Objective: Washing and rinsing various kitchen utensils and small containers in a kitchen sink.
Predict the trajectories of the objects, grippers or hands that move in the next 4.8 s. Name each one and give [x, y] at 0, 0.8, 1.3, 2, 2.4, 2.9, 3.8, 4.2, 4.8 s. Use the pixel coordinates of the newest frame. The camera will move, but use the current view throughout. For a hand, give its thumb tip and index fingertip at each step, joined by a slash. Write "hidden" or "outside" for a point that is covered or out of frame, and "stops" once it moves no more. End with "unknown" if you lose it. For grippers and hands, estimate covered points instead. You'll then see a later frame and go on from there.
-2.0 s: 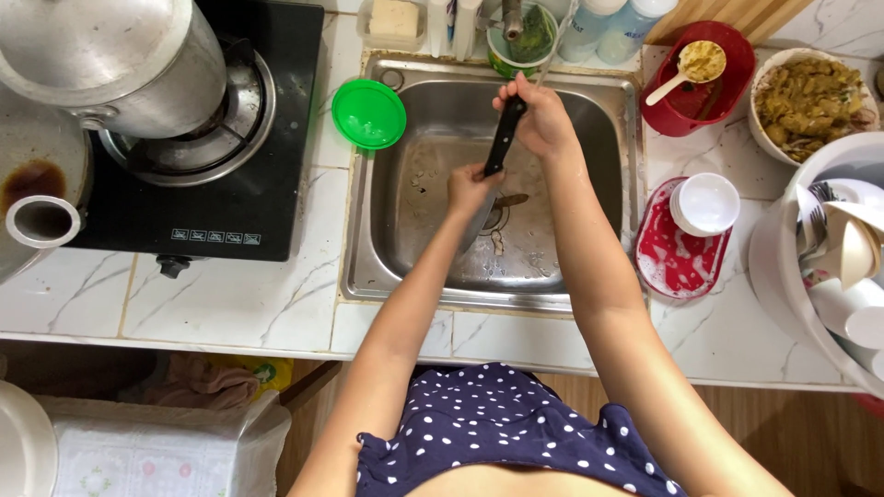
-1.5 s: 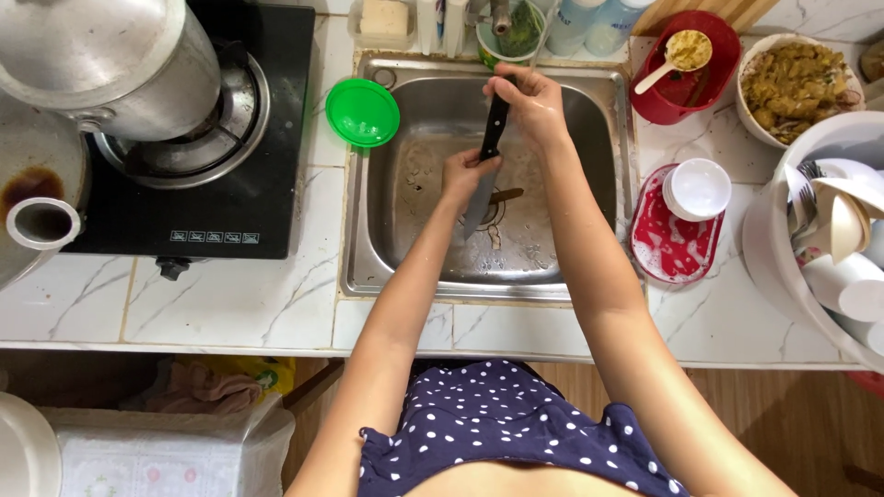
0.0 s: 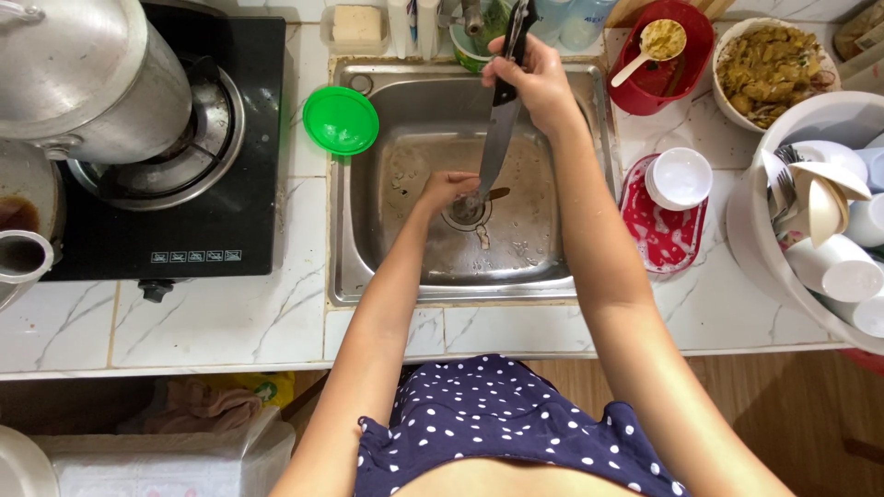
black-handled kitchen knife: [504, 102] [480, 132] [491, 110] [505, 100] [466, 122] [471, 123] [537, 141] [545, 180] [664, 234]
left hand: [478, 177]/[478, 170] [492, 133]/[494, 119] [502, 115]/[500, 109] [501, 132]/[492, 122] [446, 155]/[453, 145] [431, 36]/[443, 21] [504, 188]/[504, 183] [514, 213]/[522, 196] [635, 245]/[665, 214]
right hand: [494, 59]/[495, 43] [483, 60]/[493, 33] [474, 84]/[478, 68] [491, 61]/[499, 49] [455, 97]/[461, 83] [451, 80]/[468, 83] [553, 102]/[560, 97] [574, 157]/[579, 151] [691, 235]/[716, 223]

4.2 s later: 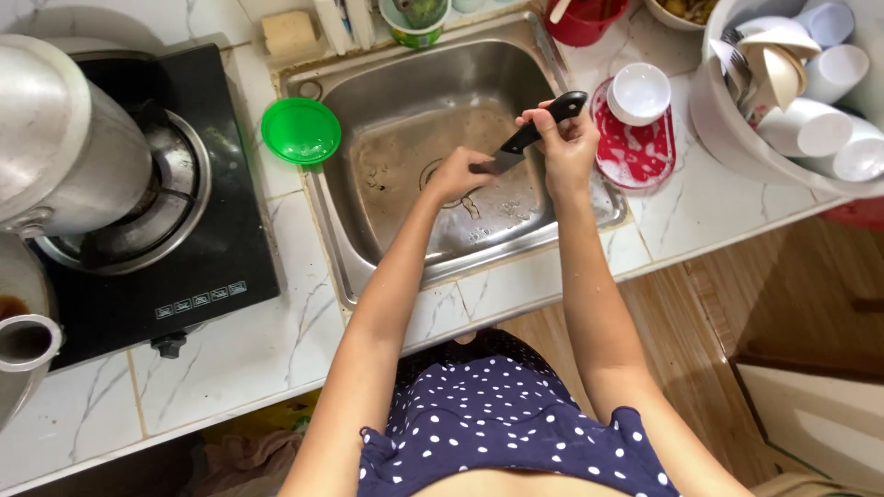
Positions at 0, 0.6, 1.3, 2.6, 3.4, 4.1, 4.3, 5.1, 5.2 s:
black-handled kitchen knife: [514, 146] [635, 165] outside [847, 101] [812, 119] stops
small white plastic bowl: [641, 91] [641, 91] [641, 91] [641, 91] [648, 97] [470, 118] [427, 127] [405, 111] [405, 106]
small white plastic bowl: [634, 106] [634, 106] [634, 106] [634, 106] [643, 110] [466, 130] [430, 138] [416, 130] [409, 128]
left hand: [493, 187]/[496, 168] [617, 182]/[637, 145] [858, 105]/[854, 55] [818, 71]/[829, 37] [589, 142]/[573, 132] [466, 112]/[455, 95] [407, 117]/[408, 109] [376, 107]/[389, 100] [375, 105]/[386, 98]
right hand: [537, 114]/[541, 108] [667, 157]/[687, 139] outside [845, 112]/outside [643, 149]/[656, 114] [484, 150]/[477, 128] [432, 64]/[430, 6] [385, 57]/[399, 92] [396, 106]/[386, 103]

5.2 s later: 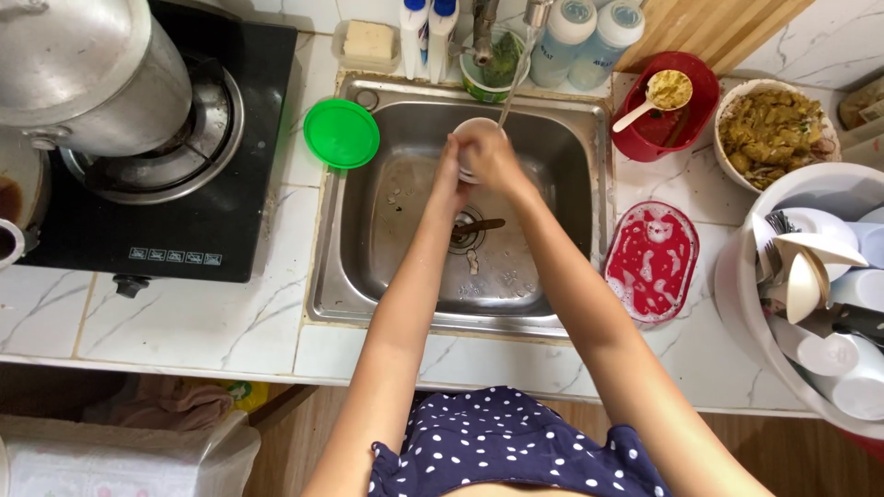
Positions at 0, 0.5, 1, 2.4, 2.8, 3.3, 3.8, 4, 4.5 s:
small white plastic bowl: [470, 166] [465, 169] [460, 167] [471, 190] [472, 197] [469, 185] [479, 188] [481, 184] [467, 170]
left hand: [449, 135]/[460, 132] [428, 145]/[463, 144] [442, 141]/[462, 136] [464, 160]/[470, 152] [465, 160]/[475, 161] [453, 139]/[470, 149] [468, 151]/[477, 152] [454, 143]/[472, 144] [454, 140]/[462, 136]
right hand: [468, 146]/[459, 139] [470, 190]/[476, 174] [474, 154]/[471, 147] [457, 151]/[484, 115] [474, 144]/[480, 127] [468, 149]/[484, 142] [475, 134]/[476, 117] [475, 142]/[483, 124] [446, 178]/[459, 152]

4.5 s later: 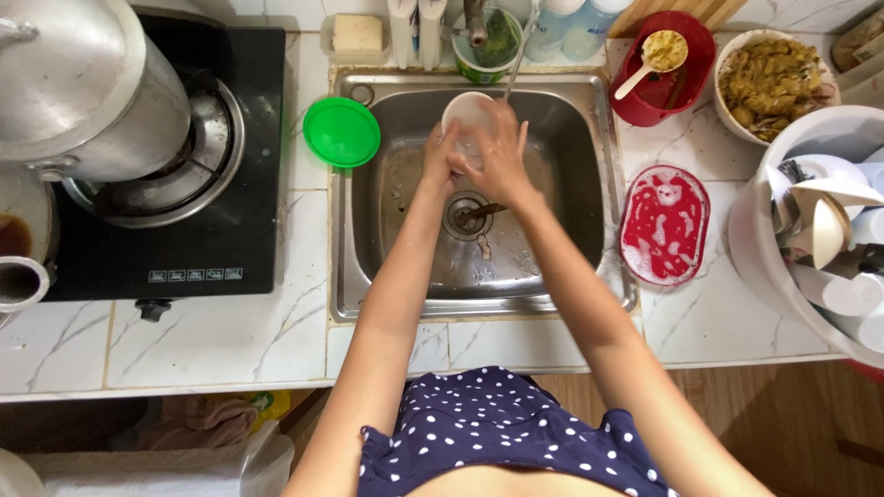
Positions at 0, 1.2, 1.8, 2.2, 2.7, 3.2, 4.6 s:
small white plastic bowl: [470, 121] [478, 138] [478, 131] [484, 122] [491, 107] [464, 124] [486, 127]
small white plastic bowl: [470, 149] [474, 183] [478, 176] [477, 182] [461, 173] [475, 174] [485, 176]
left hand: [455, 119]/[461, 116] [470, 140]/[472, 149] [458, 128]/[478, 147] [479, 154]/[475, 149] [448, 143]/[455, 144] [463, 132]/[468, 143] [475, 166]/[464, 143]
right hand: [451, 159]/[463, 131] [486, 120]/[494, 123] [480, 113]/[501, 125] [481, 112]/[486, 102] [486, 121]/[479, 123] [477, 120]/[485, 128] [495, 112]/[488, 82]

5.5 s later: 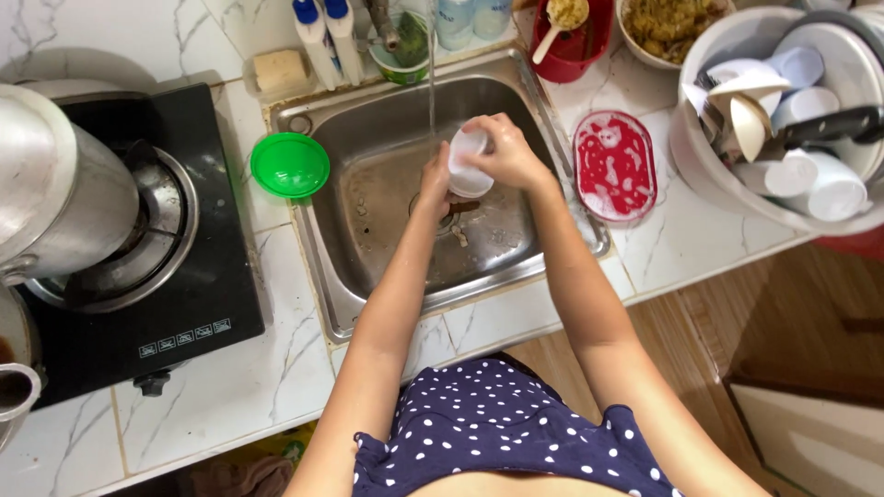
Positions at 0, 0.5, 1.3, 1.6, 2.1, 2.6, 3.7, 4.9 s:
small white plastic bowl: [471, 149] [531, 151] [808, 202] outside [832, 168] [802, 169] stops
small white plastic bowl: [470, 181] [486, 194] [630, 187] [678, 209] [673, 200] [582, 167] [424, 131] [417, 118]
left hand: [443, 141]/[457, 151] [481, 174]/[485, 170] [633, 185]/[622, 163] [685, 199]/[677, 179] [677, 191]/[671, 172] [559, 143]/[566, 136] [412, 143]/[415, 139] [435, 153]/[412, 127]
right hand: [462, 159]/[465, 130] [525, 148]/[542, 155] [852, 199]/[841, 199] outside [831, 153]/outside [672, 181]/[680, 186] [417, 111]/[431, 103] [419, 117]/[400, 74]

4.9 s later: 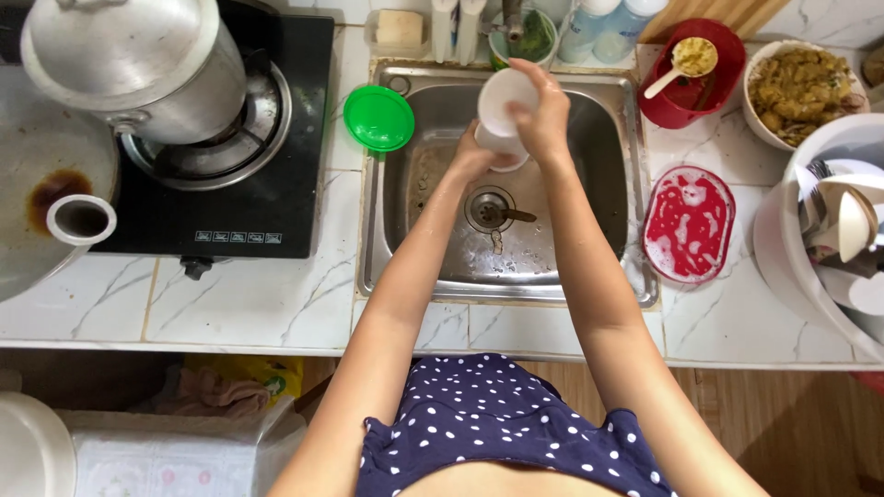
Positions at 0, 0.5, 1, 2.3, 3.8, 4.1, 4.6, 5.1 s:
small white plastic bowl: [506, 110] [490, 139] [505, 131] [509, 135] [527, 104] [521, 118] [551, 82] [542, 140]
left hand: [507, 151]/[494, 119] [448, 114]/[477, 132] [497, 129]/[494, 123] [492, 121]/[501, 129] [509, 101]/[520, 110] [482, 59]/[481, 41] [512, 50]/[523, 43] [512, 155]/[528, 157]
right hand: [510, 110]/[509, 62] [492, 148]/[501, 122] [515, 114]/[520, 107] [513, 90]/[515, 96] [546, 82]/[538, 64] [533, 109]/[533, 97] [561, 82]/[572, 45] [562, 144]/[552, 118]

